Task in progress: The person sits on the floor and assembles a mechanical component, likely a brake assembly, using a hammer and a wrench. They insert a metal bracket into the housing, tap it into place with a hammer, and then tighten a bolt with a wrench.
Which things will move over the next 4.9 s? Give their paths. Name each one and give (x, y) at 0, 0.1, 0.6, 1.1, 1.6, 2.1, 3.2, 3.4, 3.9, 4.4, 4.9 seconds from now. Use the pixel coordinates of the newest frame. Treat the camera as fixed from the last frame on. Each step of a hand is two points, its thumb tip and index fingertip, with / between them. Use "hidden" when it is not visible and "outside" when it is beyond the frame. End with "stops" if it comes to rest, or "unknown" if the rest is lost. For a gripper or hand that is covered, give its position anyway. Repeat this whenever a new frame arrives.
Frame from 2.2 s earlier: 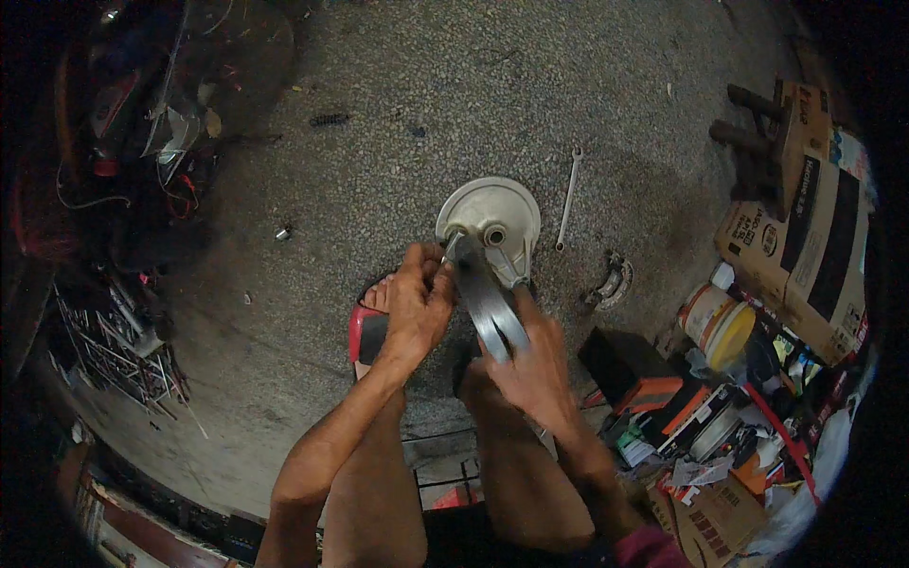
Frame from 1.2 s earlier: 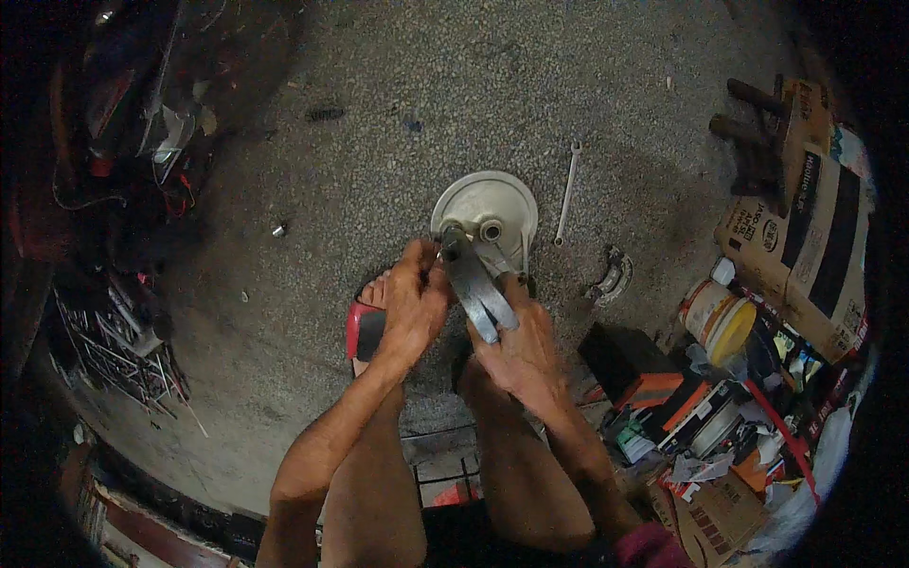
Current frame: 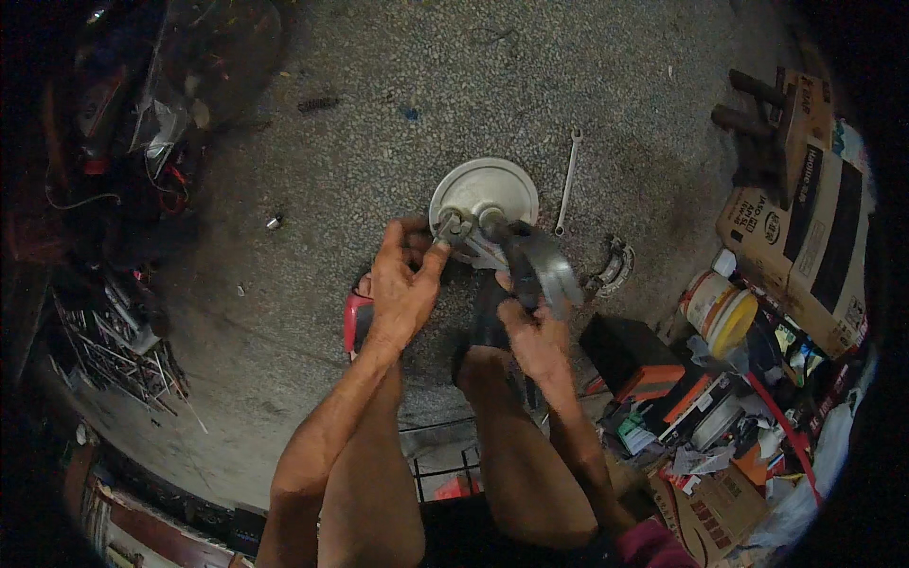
claw hammer: (537, 264) (561, 257) (577, 150) (564, 128) (629, 154) (624, 169) (489, 254) (529, 250) (594, 268) (577, 281) (579, 278)
round silver brake backing plate: (484, 203) (487, 206) (486, 210) (485, 210) (482, 208) (485, 211) (487, 201) (482, 199) (485, 210) (467, 202) (338, 172)
metal brake lever arm: (449, 231) (450, 230) (439, 241) (433, 258) (428, 259) (431, 259) (439, 249) (441, 243) (426, 263) (413, 248) (297, 243)
left hand: (447, 243)/(429, 226) (445, 242)/(427, 223) (450, 241)/(435, 195) (447, 238)/(446, 195) (464, 231)/(445, 193) (446, 242)/(434, 199) (453, 238)/(443, 217) (455, 242)/(440, 219) (468, 220)/(442, 205) (423, 194)/(426, 202) (272, 196)/(307, 187)
right hand: (509, 301)/(514, 275) (524, 290)/(527, 268) (580, 186)/(598, 179) (565, 174)/(580, 159) (610, 201)/(624, 198) (607, 203)/(616, 208) (481, 301)/(498, 281) (507, 280)/(510, 271) (568, 299)/(582, 296) (547, 306)/(560, 313) (555, 303)/(571, 302)

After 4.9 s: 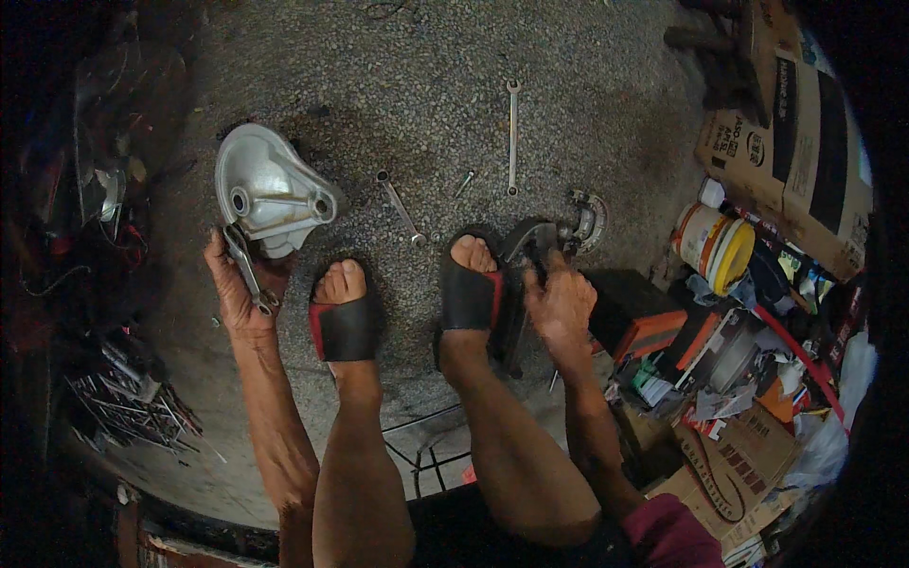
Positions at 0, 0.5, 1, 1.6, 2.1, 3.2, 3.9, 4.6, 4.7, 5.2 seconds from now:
round silver brake backing plate: (270, 187) (315, 195) (314, 198) (381, 197) (437, 203) (437, 205) (428, 233) (440, 257) (440, 258) (449, 195)
metal brake lever arm: (247, 267) (283, 270) (283, 273) (341, 262) (404, 270) (406, 255) (407, 248) (406, 263) (405, 264) (404, 272)
small steel bolt: (464, 183) (469, 175) hidden hidden hidden hidden (398, 237) (390, 236) (389, 237) hidden
short combination wrench: (402, 207) (402, 207) (400, 207) (392, 191) (382, 175) stops
left hand: (213, 228)/(245, 210) (246, 231)/(281, 219) (248, 231)/(281, 223) (335, 211)/(348, 220) (411, 229)/(415, 227) (406, 251)/(390, 228) (402, 254)/(390, 232) (401, 255)/(398, 240) (401, 256)/(398, 241) (396, 260)/(397, 248)
right hand: (525, 270)/(543, 265) (463, 182)/(480, 175) (431, 244)/(432, 231) (479, 160)/(487, 151) (434, 243)/(433, 219) (427, 255)/(418, 223) (410, 199)/(409, 179) (382, 219)/(368, 205) (383, 219)/(368, 208) (387, 245)/(375, 231)

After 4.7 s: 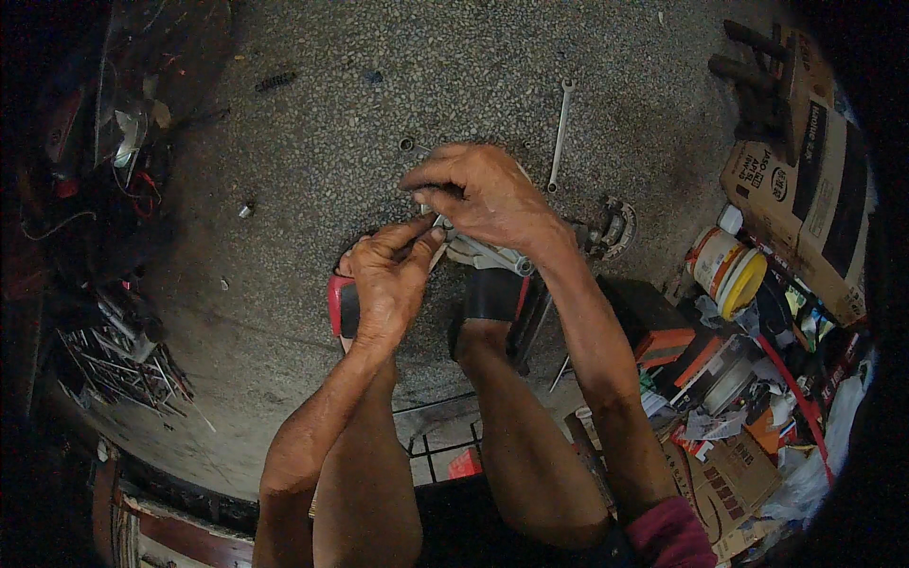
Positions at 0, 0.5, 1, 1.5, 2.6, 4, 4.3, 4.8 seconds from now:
round silver brake backing plate: (479, 244) (496, 182) (496, 182) (493, 177) (483, 202) (486, 202) (482, 202) (477, 200)
left hand: (438, 237)/(436, 221) (431, 241)/(434, 229) (430, 238)/(431, 220) (420, 204)/(418, 196) (417, 204)/(417, 191) (446, 211)/(440, 186) (422, 196)/(410, 185) (430, 201)/(444, 208)
right hand: (427, 196)/(413, 183) (427, 224)/(416, 208) (432, 232)/(415, 204) (443, 217)/(419, 184) (434, 240)/(423, 251) (434, 247)/(429, 253) (437, 245)/(427, 250) (434, 244)/(426, 258)

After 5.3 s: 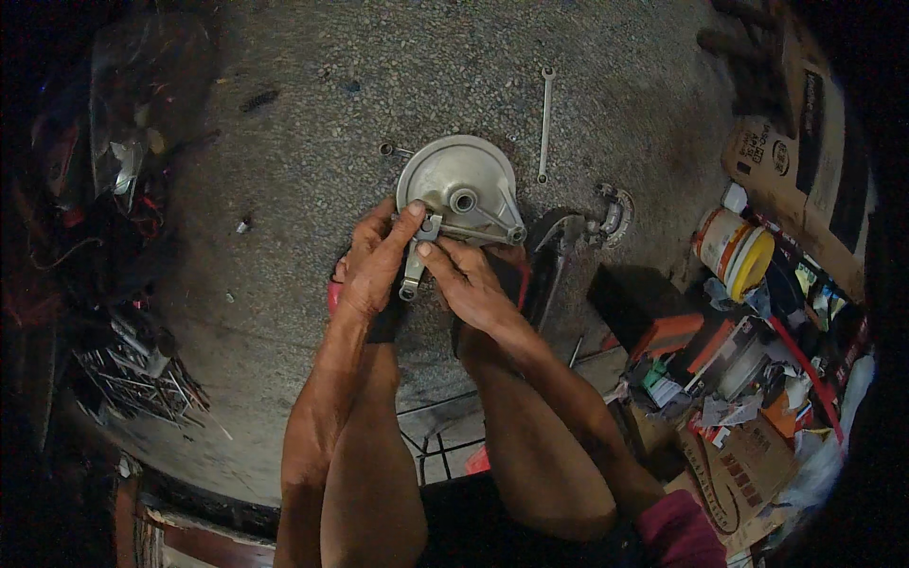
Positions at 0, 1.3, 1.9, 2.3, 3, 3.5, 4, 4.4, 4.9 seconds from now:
small steel bolt: hidden (407, 221) (408, 221) (407, 222) (409, 219) (405, 217) (383, 129) (395, 108) (395, 108)
left hand: (419, 203)/(428, 200) (421, 237)/(407, 208) (422, 235)/(415, 214) (414, 233)/(411, 214) (401, 220)/(405, 222) (392, 216)/(400, 211) (381, 142)/(375, 123) (397, 231)/(399, 215) (410, 224)/(417, 211)
right hand: (422, 245)/(422, 257) (442, 224)/(444, 207) (436, 234)/(444, 213) (423, 244)/(423, 236) (422, 243)/(414, 242) (421, 242)/(414, 245) (421, 244)/(415, 243) (423, 242)/(415, 243) (423, 243)/(423, 244)

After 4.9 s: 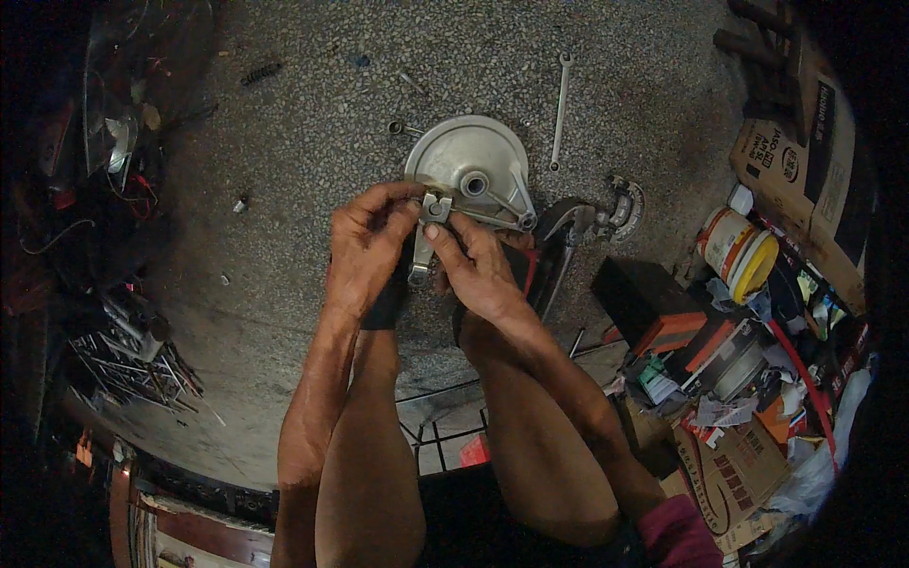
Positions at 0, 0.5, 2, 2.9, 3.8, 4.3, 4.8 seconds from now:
metal brake lever arm: (428, 239) (437, 217) (423, 242) (417, 234) (423, 239) (425, 246) (432, 246)
left hand: (415, 208)/(422, 194) (427, 206)/(424, 190) (435, 187)/(438, 182) (406, 182)/(420, 187) (428, 183)/(437, 190) (436, 187)/(440, 186) (437, 188)/(442, 189)
right hand: (428, 228)/(427, 229) (426, 245)/(425, 233) (444, 203)/(451, 197) (421, 239)/(420, 243) (428, 227)/(422, 238) (426, 227)/(420, 239) (430, 226)/(428, 232)

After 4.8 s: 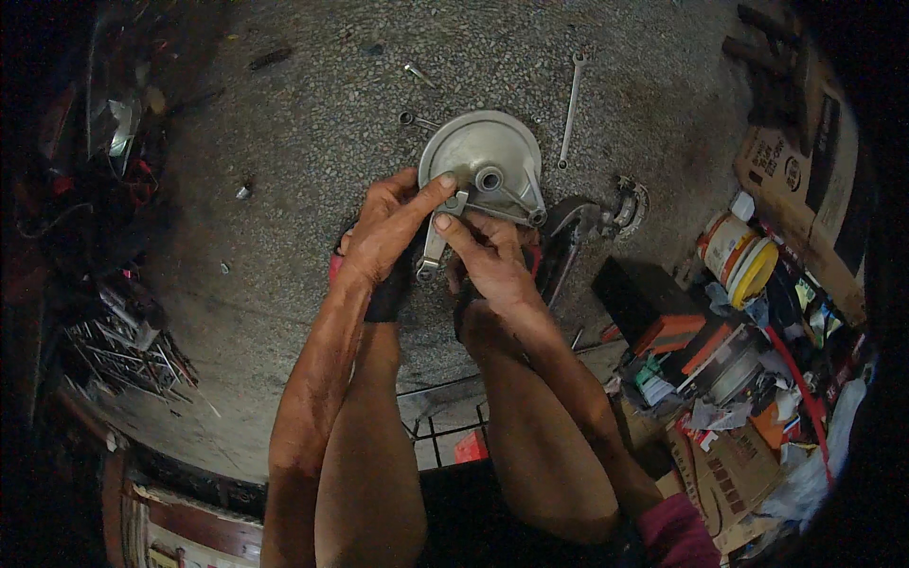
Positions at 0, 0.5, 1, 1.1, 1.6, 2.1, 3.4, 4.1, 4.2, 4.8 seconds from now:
claw hammer: (589, 216) (589, 216) (588, 217) (588, 217) (585, 222) (627, 230) (489, 244) (488, 241) (486, 255) (519, 265)
metal brake lever arm: (438, 239) (433, 240) (445, 219) (446, 218) (446, 208) stops
left hand: (446, 179)/(450, 181) (443, 196)/(440, 182) (451, 202)/(427, 181) (449, 205)/(421, 182) (448, 219)/(417, 182) (440, 221)/(411, 185) (427, 226)/(409, 188) (441, 218)/(415, 181) stops
right hand: (437, 218)/(434, 224) (440, 217)/(431, 221) (577, 239)/(586, 244) (570, 246)/(586, 243) (557, 246)/(591, 234) (587, 256)/(593, 248) (478, 267)/(496, 227) (474, 274)/(490, 230) (471, 277)/(486, 233) (488, 286)/(518, 232)

